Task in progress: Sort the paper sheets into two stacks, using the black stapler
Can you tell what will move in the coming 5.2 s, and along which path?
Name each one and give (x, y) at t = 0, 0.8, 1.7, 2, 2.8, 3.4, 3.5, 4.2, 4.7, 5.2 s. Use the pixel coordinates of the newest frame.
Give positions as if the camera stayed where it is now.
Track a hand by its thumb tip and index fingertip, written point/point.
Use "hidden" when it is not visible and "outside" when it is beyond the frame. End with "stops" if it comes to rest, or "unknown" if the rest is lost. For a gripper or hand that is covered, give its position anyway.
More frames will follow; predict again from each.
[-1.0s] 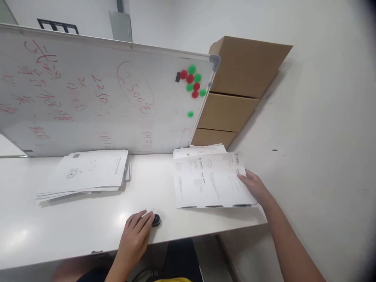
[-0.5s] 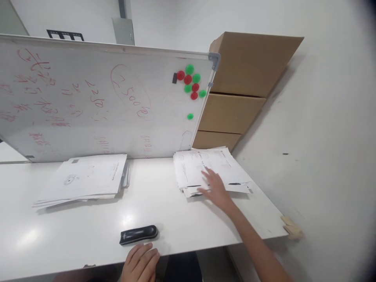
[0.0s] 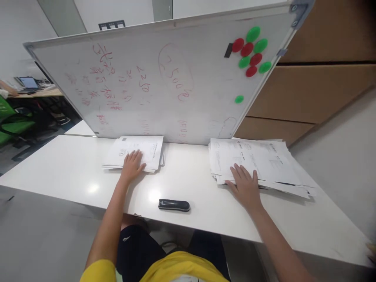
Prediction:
sheet with round seal and QR code: (136, 152) (164, 175) (168, 174) (169, 175) (177, 171) (176, 174) (176, 173) (183, 179) (154, 169) (150, 169)
certificate sheet with black border: hidden (133, 167) (138, 166) (139, 166) (133, 158) (140, 155) (140, 154) (146, 146) (182, 175) (182, 173)
left hand: (143, 163)/(141, 153) (164, 188)/(177, 180) (140, 182)/(140, 180) (139, 181)/(140, 180) (112, 167)/(112, 168) (134, 169)/(139, 164) (135, 170)/(139, 165) (143, 175)/(152, 166) (160, 188)/(173, 185) (150, 175)/(146, 167)
right hand: (228, 180)/(230, 168) (190, 181)/(188, 175) (192, 178)/(191, 175) (196, 178)/(196, 174) (200, 179)/(201, 173) (205, 182)/(206, 173) (205, 182)/(207, 173) (207, 187)/(208, 177) (203, 174)/(199, 172) (201, 177)/(202, 172)

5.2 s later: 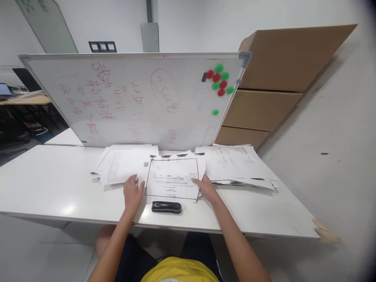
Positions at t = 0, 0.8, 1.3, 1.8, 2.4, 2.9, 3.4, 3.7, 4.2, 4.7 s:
black stapler: (167, 207) (167, 207) (167, 207) (167, 207) (167, 207) (175, 206) (176, 200) (177, 200) (169, 203) (158, 205)
certificate sheet with black border: (173, 177) (174, 174) (167, 180) (167, 180) (169, 180) (220, 215) (216, 228) (217, 224) (239, 183) (231, 165)
mostly blank sheet with faint text: (126, 163) (126, 163) (126, 163) (126, 163) (126, 163) (126, 163) (126, 163) (126, 163) (126, 163) (140, 160)
left hand: (143, 181)/(138, 174) (147, 178)/(148, 175) (144, 184)/(145, 182) (139, 183)/(141, 181) (139, 183)/(142, 178) (173, 210)/(179, 199) (172, 204)/(180, 196) (171, 205)/(182, 198) (164, 206)/(171, 197) (124, 179)/(132, 172)
right hand: (191, 179)/(192, 175) (196, 175)/(202, 168) (196, 192)/(195, 187) (199, 180)/(202, 174) (202, 179)/(203, 178) (251, 219)/(249, 218) (249, 228)/(247, 227) (250, 225)/(247, 223) (278, 188)/(274, 189) (257, 160)/(257, 152)

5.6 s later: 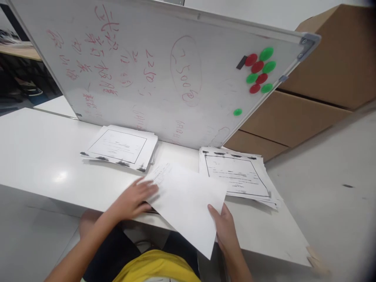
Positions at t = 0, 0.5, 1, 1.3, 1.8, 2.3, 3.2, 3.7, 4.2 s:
black stapler: (150, 210) (150, 210) (150, 210) (150, 210) (150, 210) (150, 210) (150, 210) (160, 204) (158, 203)
mostly blank sheet with faint text: (187, 202) (188, 196) (185, 196) (185, 196) (207, 201) hidden hidden hidden hidden
certificate sheet with black border: (119, 146) (119, 146) (120, 145) (119, 145) (164, 176) (221, 194) (235, 236) (207, 234) (203, 239)
left hand: (151, 203)/(160, 187) (127, 166)/(132, 164) (139, 168)/(136, 158) (141, 166)/(140, 158) (184, 209)/(191, 198) (190, 200)/(188, 179) (169, 198)/(169, 190) (156, 205)/(162, 196) (156, 205)/(163, 196)
right hand: (207, 203)/(208, 195) (210, 204)/(213, 196) (207, 203)/(207, 195) (207, 202)/(208, 195) (212, 204)/(208, 196) (244, 218)/(243, 215) (271, 234)/(262, 226) (243, 240)/(240, 230) (248, 249)/(249, 241)

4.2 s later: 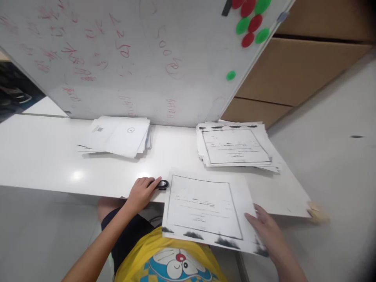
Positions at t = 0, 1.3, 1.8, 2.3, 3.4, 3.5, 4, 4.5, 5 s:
certificate sheet with black border: (204, 209) (229, 178) (232, 144) stops
sheets with round seal and QR code: (115, 136) (115, 136) (116, 137) (159, 162) (243, 183) (242, 188) (243, 197) (212, 213) (221, 203)
left hand: (158, 187)/(163, 178) (153, 156)/(157, 152) (131, 159)/(132, 147) (179, 179)/(183, 176) (192, 189)/(193, 179) (194, 195)/(196, 186) (175, 199)/(178, 183) (159, 186)/(162, 178) (160, 185)/(163, 176)
right hand: (249, 212)/(250, 206) (273, 169)/(272, 161) (265, 146)/(275, 136) (189, 177)/(187, 172) (263, 195)/(270, 191) (268, 196)/(275, 191) (263, 197)/(266, 196) (247, 216)/(249, 213) (254, 213)/(257, 210)

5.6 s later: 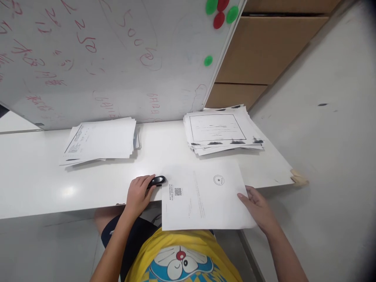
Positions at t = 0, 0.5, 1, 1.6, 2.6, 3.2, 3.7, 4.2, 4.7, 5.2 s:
black stapler: (156, 182) (145, 188) (145, 188) (145, 188) (145, 188) (145, 188) (145, 188) (145, 188) (155, 185) (155, 182)
sheets with round seal and QR code: (204, 197) (201, 191) (233, 150) (221, 127) stops
invoice sheets with printed header: (101, 140) (101, 140) (95, 141) (98, 146) (152, 152) (175, 149) (217, 168) (217, 174) (207, 196) (202, 198)
left hand: (154, 186)/(155, 177) (168, 163)/(166, 151) (125, 156)/(119, 142) (111, 166)/(117, 152) (109, 163)/(110, 154) (125, 168)/(132, 164) (160, 182)/(168, 180) (172, 185)/(177, 181) (155, 185)/(158, 179) (155, 185)/(159, 177)
right hand: (238, 193)/(238, 190) (229, 190)/(228, 186) (261, 143)/(258, 140) (227, 128)/(241, 110) (181, 152)/(180, 149) (205, 154)/(205, 150) (247, 176)/(248, 163) (243, 172)/(241, 168) (235, 194)/(232, 189) (231, 190)/(228, 186)

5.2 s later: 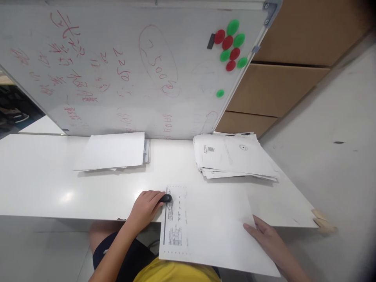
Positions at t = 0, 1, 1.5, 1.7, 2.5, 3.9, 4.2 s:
black stapler: (163, 199) (153, 198) (153, 198) (153, 198) hidden hidden hidden
invoice sheets with printed header: (210, 226) (227, 159) (233, 157) stops
sheet with star seal and QR code: (113, 151) (111, 149) (132, 162) (141, 163) (165, 188) hidden (169, 237)
blank white sheet: hidden hidden (83, 137) (83, 137) (83, 137) (165, 193) (167, 198)
left hand: (161, 201)/(166, 194) (125, 168)/(125, 156) (118, 181)/(125, 171) (127, 183)/(130, 179) (139, 177)/(143, 174) (124, 187)/(134, 180) (135, 222)/(132, 216)
right hand: (244, 222)/(240, 218) (257, 153)/(258, 148) (228, 181)/(228, 173) (201, 191)/(199, 176) (192, 184)/(184, 175) unknown

